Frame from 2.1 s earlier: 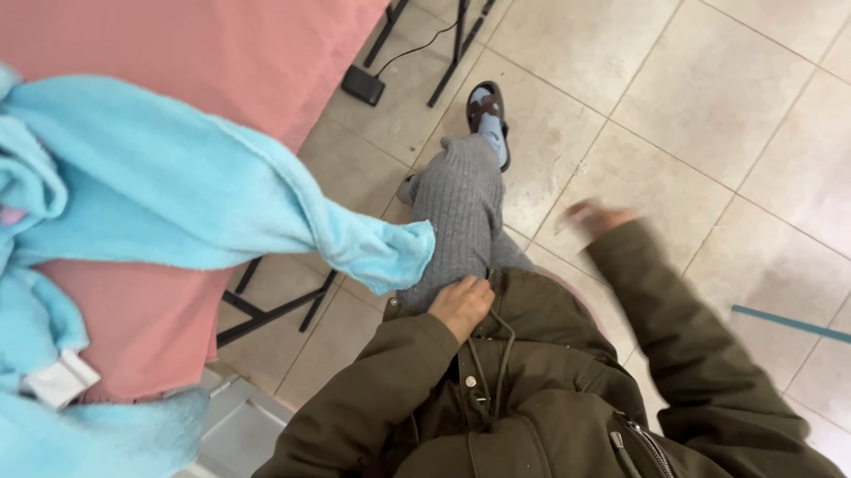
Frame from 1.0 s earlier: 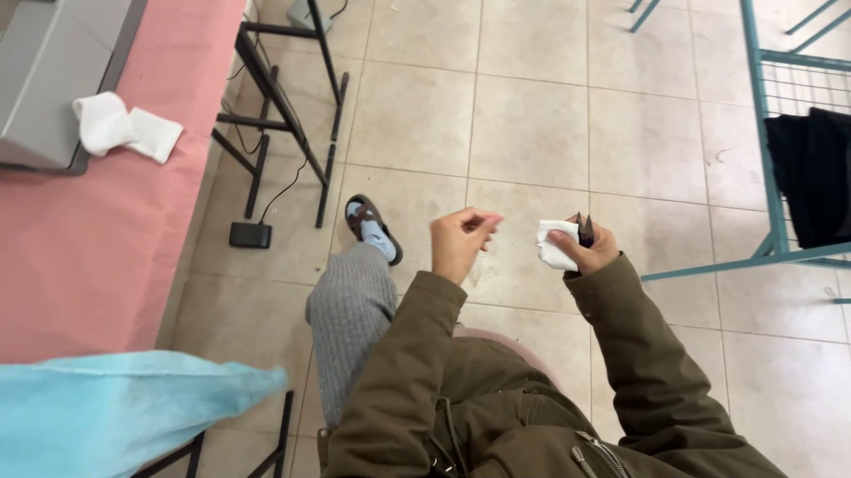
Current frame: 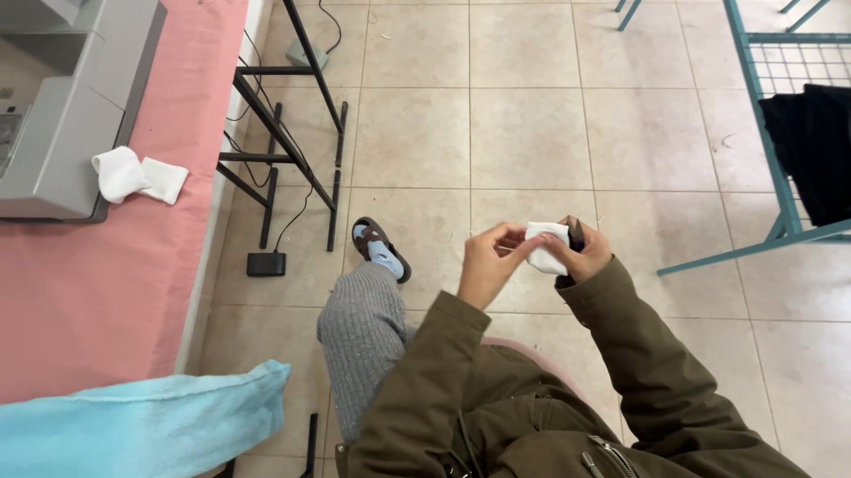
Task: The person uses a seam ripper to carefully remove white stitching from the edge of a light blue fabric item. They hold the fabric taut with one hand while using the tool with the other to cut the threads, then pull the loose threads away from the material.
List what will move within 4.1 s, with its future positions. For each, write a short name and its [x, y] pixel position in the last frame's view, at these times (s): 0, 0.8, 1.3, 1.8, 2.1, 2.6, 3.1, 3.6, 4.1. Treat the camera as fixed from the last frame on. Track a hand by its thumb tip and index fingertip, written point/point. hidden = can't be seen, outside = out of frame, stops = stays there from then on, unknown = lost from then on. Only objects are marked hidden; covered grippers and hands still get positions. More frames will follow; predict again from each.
loose white fabric cuff: [547, 247] [550, 279] [524, 275] [506, 267] [483, 287] [469, 291] [496, 289] [489, 289] [412, 270]
dark blue thread snips: [576, 235] [564, 255] [554, 237] [554, 274] [530, 291] [537, 307] [509, 291] [482, 276] [456, 261]
left hand: [530, 235]/[523, 231] [529, 276]/[537, 270] [511, 296]/[514, 311] [498, 292]/[514, 274] [449, 276]/[486, 250] [404, 275]/[443, 246] [434, 328]/[510, 343] [477, 336]/[481, 323] [358, 320]/[363, 296]
right hand: [547, 239]/[551, 241] [535, 267]/[545, 246] [538, 224]/[552, 220] [532, 269]/[534, 256] [505, 302]/[493, 302] [507, 321]/[498, 324] [519, 289]/[499, 273] [512, 288]/[481, 276] [421, 287]/[409, 259]

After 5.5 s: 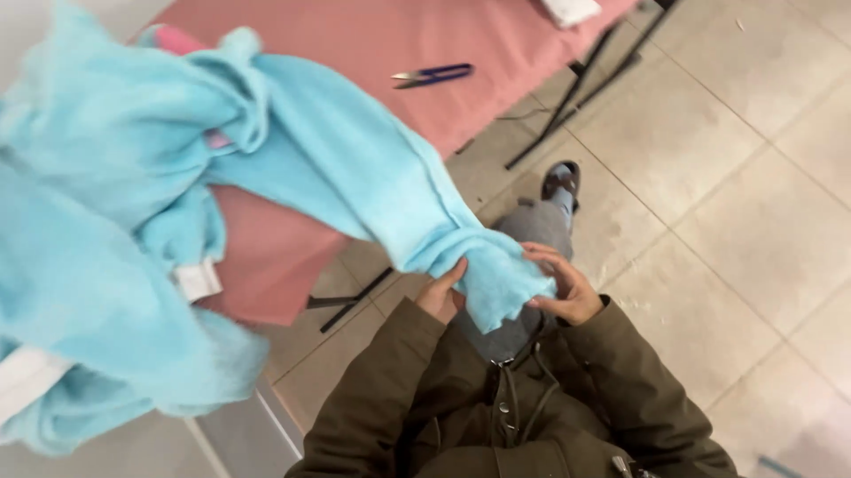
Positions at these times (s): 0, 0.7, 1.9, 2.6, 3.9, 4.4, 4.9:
light blue fleece garment: [160, 199] [229, 234] [324, 201] [375, 165] [380, 150] [362, 150] [391, 151]
left hand: [462, 261]/[473, 246] [538, 315]/[522, 300] [520, 330]/[539, 304] [536, 275]/[531, 270] [543, 281]/[538, 271] [536, 270]/[536, 265] [544, 272]/[539, 262]
right hand: [537, 303]/[531, 252] [560, 280]/[559, 259] [578, 276]/[581, 263] [565, 302]/[555, 309] [549, 308]/[533, 310] [559, 281]/[551, 298] [572, 282]/[590, 260]

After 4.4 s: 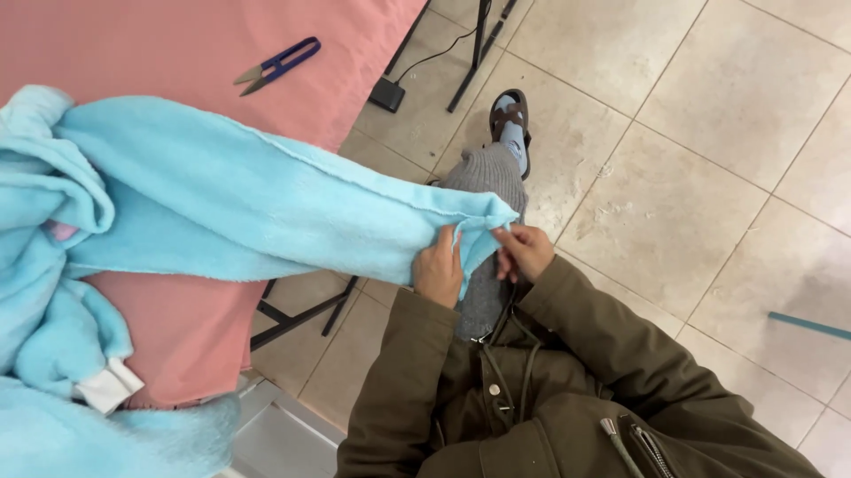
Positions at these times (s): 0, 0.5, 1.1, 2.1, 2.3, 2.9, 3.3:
light blue fleece garment: [106, 239] [108, 239] [92, 240] [79, 257] stops
left hand: [459, 234]/[459, 227] [465, 233]/[460, 224] [466, 234]/[464, 239] [455, 287]/[457, 287] [456, 278]/[457, 277] [438, 268]/[439, 268] [461, 272]/[450, 271]
right hand: [494, 231]/[494, 250] [501, 231]/[511, 202] [560, 184]/[559, 172] [507, 227]/[507, 231] [485, 297]/[487, 285] [467, 308]/[466, 301] [480, 283]/[471, 287]

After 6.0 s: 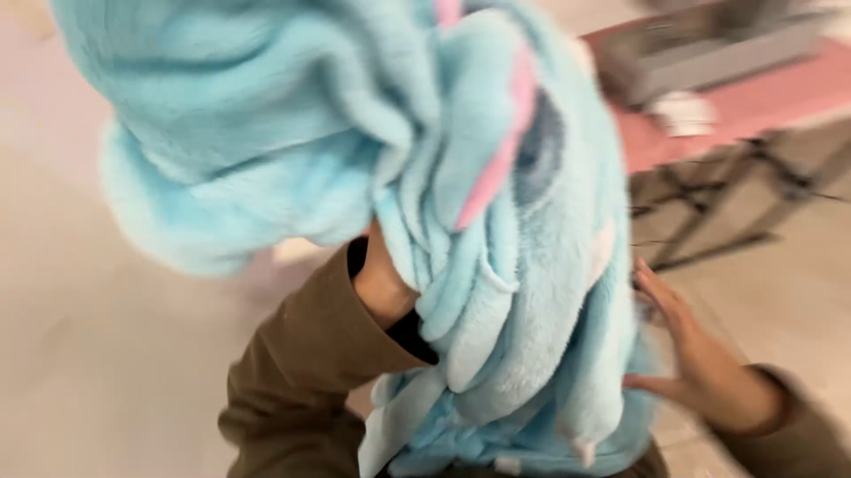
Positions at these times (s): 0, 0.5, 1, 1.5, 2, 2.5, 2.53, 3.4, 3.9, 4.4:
light blue fleece garment: [439, 199] [566, 223] [663, 377] [615, 322] [642, 343] [648, 332] [646, 334] [662, 328] [676, 325] [663, 328]
right hand: [628, 363]/[693, 274] outside unknown

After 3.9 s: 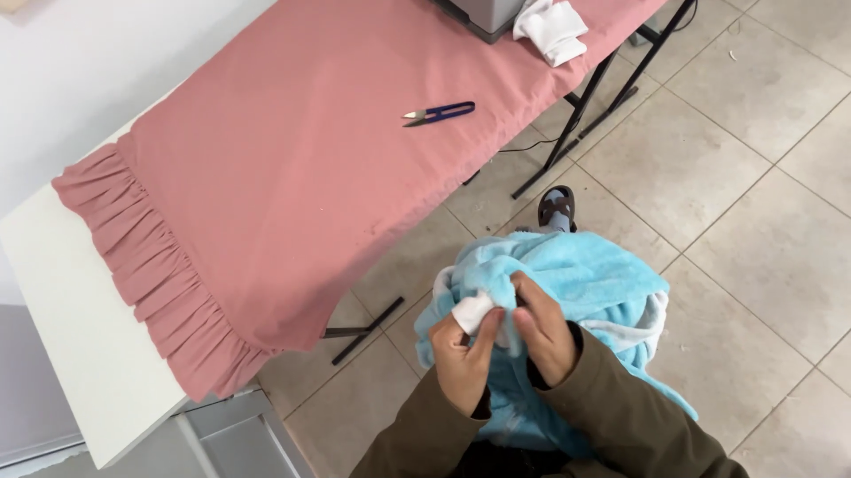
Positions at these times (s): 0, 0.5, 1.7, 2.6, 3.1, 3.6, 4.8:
light blue fleece garment: [558, 319] [548, 324] [550, 325] [560, 318] [496, 324] [511, 317] [558, 322]
dark blue thread snips: [440, 114] [440, 114] [440, 114] [440, 114] [413, 109] [466, 271] [547, 314]
left hand: [496, 309]/[499, 312] [519, 332]/[515, 316] [512, 343]/[505, 330] [511, 333]/[516, 321] [437, 283]/[433, 275] [425, 280]/[420, 275] [505, 341]/[504, 341]
right hand: [519, 300]/[505, 304] [522, 285]/[530, 289] [500, 305]/[513, 321] [498, 302]/[500, 318] [424, 119]/[415, 95] [452, 285]/[455, 264] [511, 319]/[507, 324]

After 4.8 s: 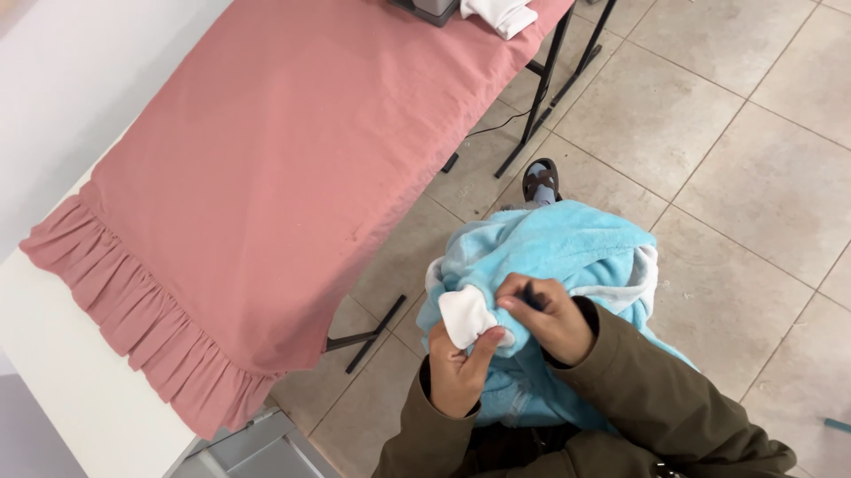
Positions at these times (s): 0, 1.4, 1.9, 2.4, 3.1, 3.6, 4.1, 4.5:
light blue fleece garment: [552, 299] [573, 292] stops
dark blue thread snips: [533, 297] [568, 378] [572, 378] [578, 368] [579, 373] stops
left hand: [499, 329]/[499, 329] [531, 350]/[525, 339] [517, 348]/[521, 339] [508, 353]/[519, 345] [510, 350]/[520, 344] [514, 353]/[522, 348] [519, 360]/[533, 352] [522, 356]/[534, 351]
right hand: [505, 304]/[502, 309] [553, 392]/[548, 389] [551, 392]/[533, 377] [565, 378]/[537, 364] [560, 388]/[533, 379] [562, 385]/[534, 383] [559, 379]/[546, 400] [557, 380]/[560, 399]

